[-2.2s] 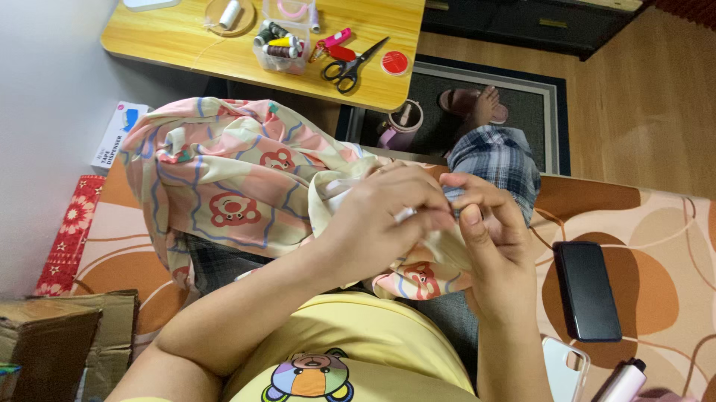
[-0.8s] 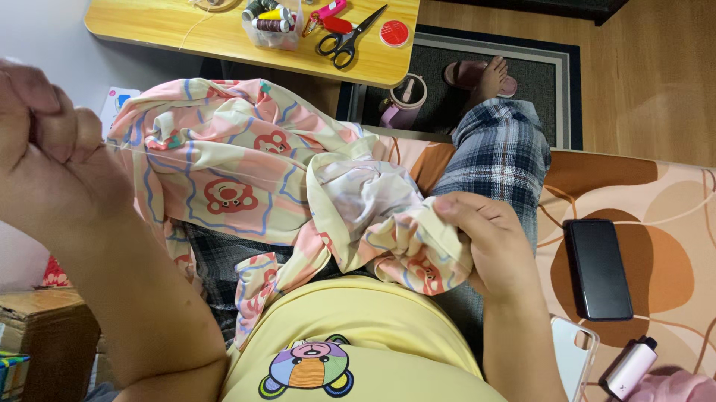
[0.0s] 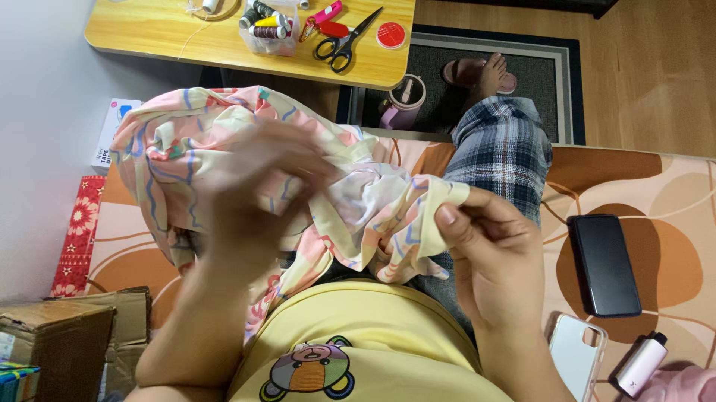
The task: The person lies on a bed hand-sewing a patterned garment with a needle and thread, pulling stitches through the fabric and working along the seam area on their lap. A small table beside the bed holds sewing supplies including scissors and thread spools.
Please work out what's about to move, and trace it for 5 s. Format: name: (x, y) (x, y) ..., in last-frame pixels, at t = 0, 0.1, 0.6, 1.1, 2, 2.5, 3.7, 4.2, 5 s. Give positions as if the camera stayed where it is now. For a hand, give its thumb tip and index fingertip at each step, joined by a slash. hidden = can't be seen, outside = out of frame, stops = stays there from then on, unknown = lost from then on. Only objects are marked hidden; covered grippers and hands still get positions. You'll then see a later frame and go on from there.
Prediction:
left hand: (324, 182)/(322, 172) (386, 220)/(387, 211) (404, 250)/(407, 247) (399, 290)/(415, 282) (402, 229)/(408, 223) (398, 226)/(406, 220) (391, 239)/(407, 206) (395, 241)/(403, 205) (397, 219)/(409, 211)
right hand: (448, 212)/(441, 194) (439, 221)/(433, 201) (440, 222)/(458, 195) (441, 227)/(446, 208) (437, 224)/(439, 208) (439, 223)/(444, 206) (443, 224)/(449, 203) (441, 222)/(449, 202) (453, 222)/(453, 203)

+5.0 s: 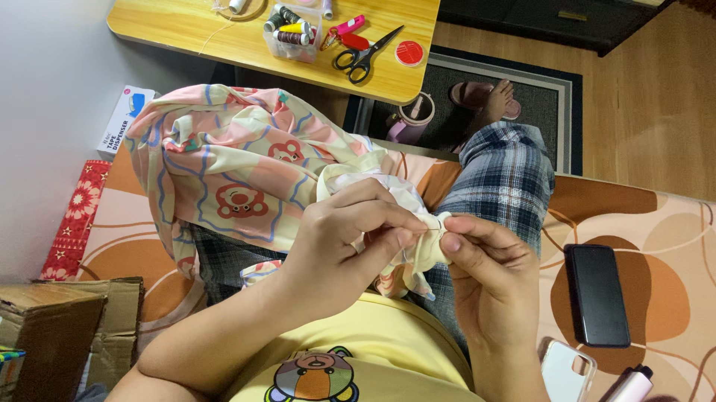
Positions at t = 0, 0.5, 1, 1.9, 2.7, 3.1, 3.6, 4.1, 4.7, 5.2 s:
left hand: (405, 233)/(418, 226) (406, 234)/(420, 227) (406, 234)/(420, 229) (416, 233)/(414, 225) (410, 235)/(410, 224) (415, 231)/(411, 223) (413, 230)/(411, 225) (421, 235)/(419, 227) (365, 204)/(357, 208) (104, 93)/(103, 106)
right hand: (457, 240)/(458, 221) (455, 243)/(459, 224) (451, 245)/(457, 224) (441, 238)/(444, 220) (426, 236)/(444, 208) (430, 234)/(448, 225) (435, 236)/(446, 225) (436, 239)/(444, 229) (429, 231)/(424, 217) (433, 253)/(419, 237)

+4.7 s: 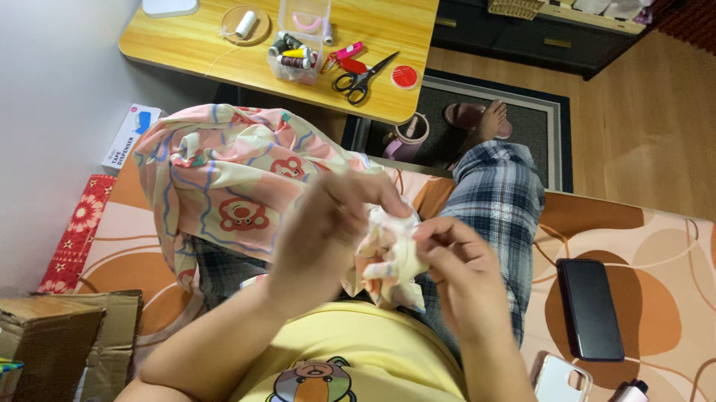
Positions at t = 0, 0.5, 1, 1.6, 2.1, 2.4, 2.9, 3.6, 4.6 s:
sewing needle with white thread: hidden hidden (393, 245) (283, 175) (244, 197) (300, 217) (400, 253) (403, 239) (412, 249)
left hand: (363, 217)/(355, 221) (121, 112)/(119, 123) (104, 108)/(108, 110) (94, 94)/(92, 93) (216, 153)/(229, 154) (375, 256)/(377, 255) (385, 254)/(393, 254) (390, 242)/(389, 234) (389, 264)/(398, 248)
right hand: (424, 244)/(419, 231) (429, 266)/(415, 250) (434, 271)/(426, 247) (440, 269)/(435, 239) (430, 278)/(424, 250) (429, 268)/(434, 249) (424, 269)/(425, 253) (422, 269)/(425, 251) (430, 261)/(435, 237)

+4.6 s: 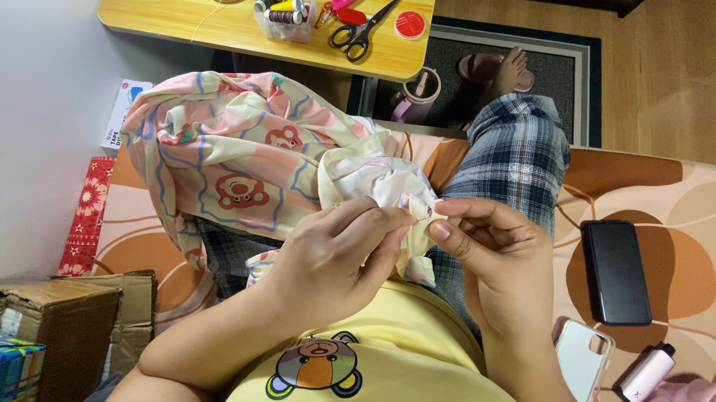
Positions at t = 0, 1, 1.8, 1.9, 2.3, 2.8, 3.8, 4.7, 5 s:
sewing needle with white thread: (421, 220) (426, 230) (415, 228) (413, 228) (408, 227) (406, 218) (401, 201) (272, 145) (323, 172)
left hand: (397, 237)/(406, 220) (397, 233)/(405, 224) (395, 232)/(396, 224) (394, 238)/(398, 231) (403, 247)/(395, 216) (405, 229)/(401, 223) (391, 183)/(393, 182) (253, 134)/(231, 124) (382, 195)/(385, 184)
right hand: (442, 231)/(447, 205) (435, 243)/(445, 214) (436, 237)/(447, 202) (436, 243)/(453, 188) (419, 243)/(448, 176) (421, 236)/(439, 198) (422, 224)/(411, 215) (432, 229)/(416, 215) (440, 226)/(428, 207)

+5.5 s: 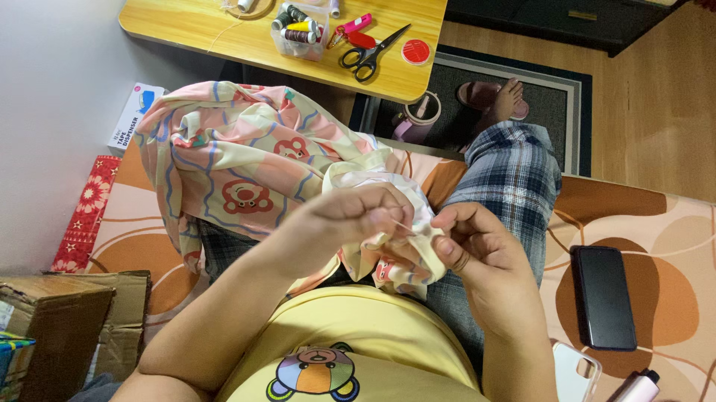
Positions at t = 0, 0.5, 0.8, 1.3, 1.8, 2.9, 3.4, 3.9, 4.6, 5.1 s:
sewing needle with white thread: (404, 228) (420, 239) (394, 211) (403, 220) hidden (410, 229) (432, 245) (449, 241) (464, 234) (416, 215)
left hand: (390, 221)/(395, 236) (411, 239)/(406, 236) (381, 200)/(386, 208) (395, 212)/(395, 216) (380, 186)/(384, 184) (399, 230)/(392, 224) (384, 243)/(377, 236) (368, 246)/(378, 227) (438, 257)/(433, 241) (400, 204)/(410, 224)
right hand: (438, 241)/(438, 224) (441, 242)/(441, 221) (449, 238)/(440, 223) (433, 243)/(428, 229) (451, 229)/(446, 227) (445, 237)/(443, 241) (475, 222)/(459, 257) (511, 216)/(516, 253) (493, 218)/(482, 253) (516, 205)/(491, 253)

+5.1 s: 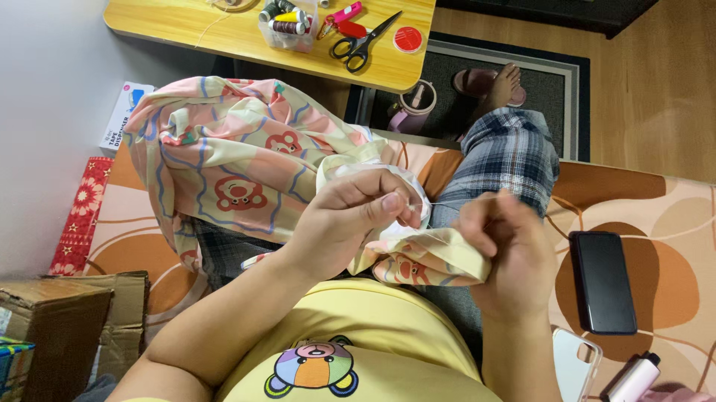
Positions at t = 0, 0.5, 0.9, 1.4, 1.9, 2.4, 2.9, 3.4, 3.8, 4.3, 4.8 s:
sewing needle with white thread: (412, 205) (406, 204) (390, 189) (411, 192) (410, 209) (403, 200) (385, 195) (402, 185) (402, 188) (396, 144) hidden
left hand: (395, 196)/(406, 215) (377, 190)/(379, 207) (361, 173)/(373, 183) (384, 182)/(396, 191) (390, 190)/(396, 204) (376, 182)/(385, 191) (339, 155)/(350, 168) (329, 155)/(345, 162) (339, 172)/(362, 172) (338, 192)/(384, 112) (389, 237)/(427, 162)
right hand: (512, 193)/(488, 241) (512, 210)/(506, 242) (444, 231)/(439, 235) (452, 223)/(484, 246) (421, 229)/(437, 206) (420, 227)/(430, 213) (429, 230)/(428, 226) (515, 225)/(503, 232) (504, 205)/(533, 218) (529, 226)/(482, 236) (466, 220)/(483, 165)

